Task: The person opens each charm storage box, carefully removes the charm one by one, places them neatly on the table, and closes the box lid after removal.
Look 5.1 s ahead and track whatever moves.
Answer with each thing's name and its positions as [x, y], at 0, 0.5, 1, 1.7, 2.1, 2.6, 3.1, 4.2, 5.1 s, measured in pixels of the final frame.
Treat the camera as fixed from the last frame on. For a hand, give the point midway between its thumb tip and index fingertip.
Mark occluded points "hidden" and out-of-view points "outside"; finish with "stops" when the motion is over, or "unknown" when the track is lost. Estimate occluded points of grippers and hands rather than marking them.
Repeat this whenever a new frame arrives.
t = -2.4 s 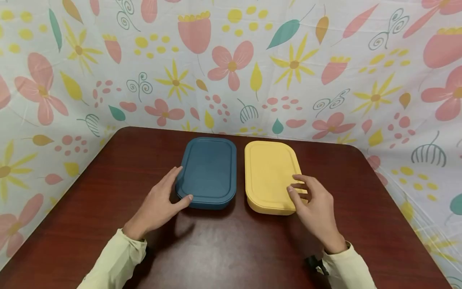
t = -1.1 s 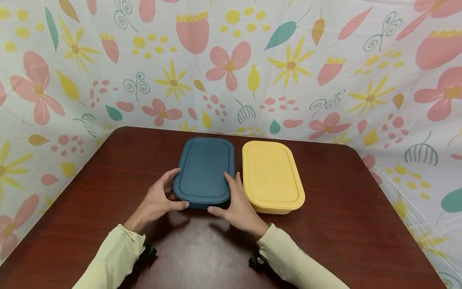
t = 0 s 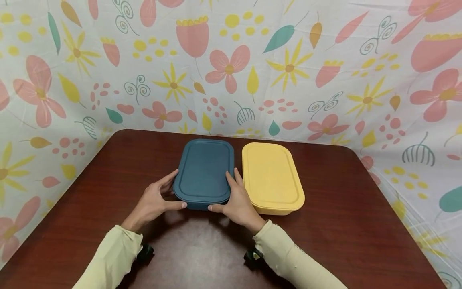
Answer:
dark blue plastic lid: [205, 170] [204, 168] [204, 162] [200, 147] [195, 140] [182, 138] [155, 134] [141, 165] [140, 173]
left hand: [190, 186] [189, 181] [186, 170] [178, 154] [170, 148] [152, 137] [123, 131] [125, 156] [129, 165]
right hand: [225, 187] [225, 183] [226, 173] [231, 153] [232, 147] [223, 147] [199, 142] [186, 156] [222, 167]

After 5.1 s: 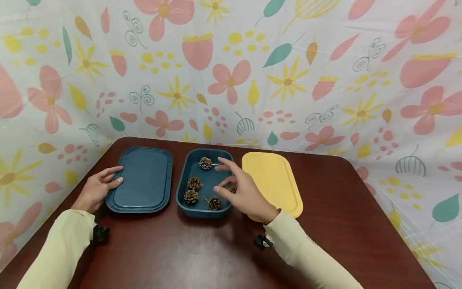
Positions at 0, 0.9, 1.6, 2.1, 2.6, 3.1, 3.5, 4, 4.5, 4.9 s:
left hand: [131, 171] [126, 174] [172, 157] [240, 177] [262, 184] [263, 183] [265, 187] [267, 192] [267, 186] [264, 179]
right hand: [223, 173] [246, 179] [284, 175] [300, 178] [298, 180] [297, 183] [297, 184] [297, 187] [301, 182] [303, 178]

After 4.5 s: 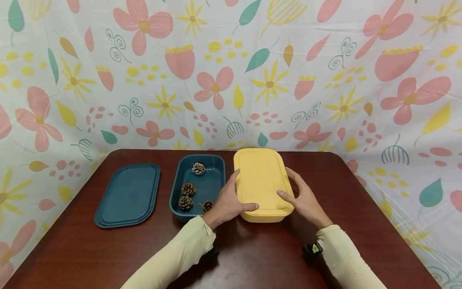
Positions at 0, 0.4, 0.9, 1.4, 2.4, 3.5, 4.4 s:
yellow plastic lid: [262, 181] [261, 176] [259, 160] [261, 153] [262, 166] stops
left hand: [256, 185] [252, 178] [244, 166] [244, 164] [243, 174] [236, 166] [233, 160]
right hand: [289, 179] [290, 175] [292, 166] [296, 163] [298, 166] [297, 171] [303, 169]

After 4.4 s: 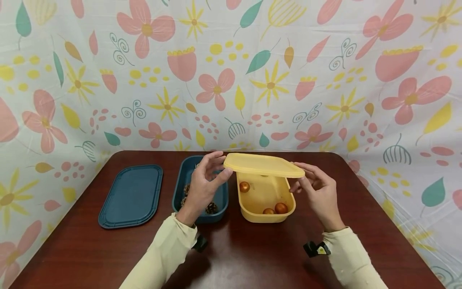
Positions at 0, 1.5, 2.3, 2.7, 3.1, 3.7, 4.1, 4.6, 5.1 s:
yellow plastic lid: [263, 165] [262, 176] [259, 182] [264, 185] [271, 186] [308, 166] [328, 171] [327, 191] [326, 193]
left hand: [235, 160] [245, 178] [243, 181] [249, 185] [251, 185] [223, 179] [206, 176] [192, 183] [190, 185]
right hand: [304, 169] [303, 162] [288, 175] [290, 180] [297, 180] [333, 161] [353, 166] [350, 183] [348, 191]

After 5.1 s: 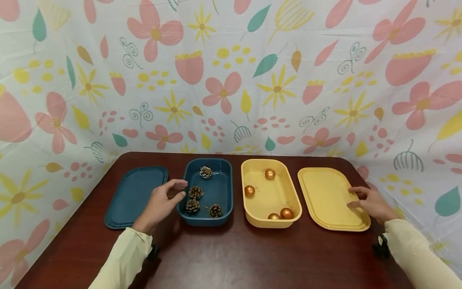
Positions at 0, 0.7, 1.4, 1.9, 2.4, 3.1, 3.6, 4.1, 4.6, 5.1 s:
brown pine cone: [193, 206] [193, 206] [193, 206] [193, 206] [192, 205] [191, 202] [199, 202] [201, 244] [193, 249] [192, 251]
left hand: [195, 188] [193, 199] stops
right hand: [356, 197] [351, 184] [243, 178] [204, 202] [198, 206] [195, 205] [202, 204] [202, 245] [195, 253] [194, 252]

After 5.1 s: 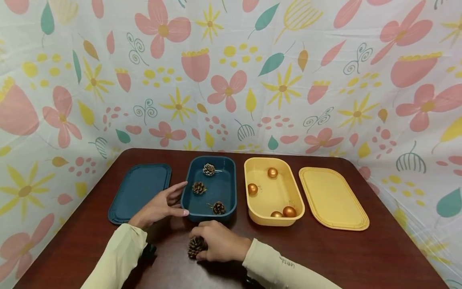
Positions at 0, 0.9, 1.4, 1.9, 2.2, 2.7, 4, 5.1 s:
brown pine cone: [218, 209] [218, 209] [218, 209] [218, 209] [218, 209] [217, 207] [218, 225] [214, 245]
right hand: [199, 249] [199, 245] [207, 223] [220, 201] [220, 205] [223, 208] [220, 230] [215, 247]

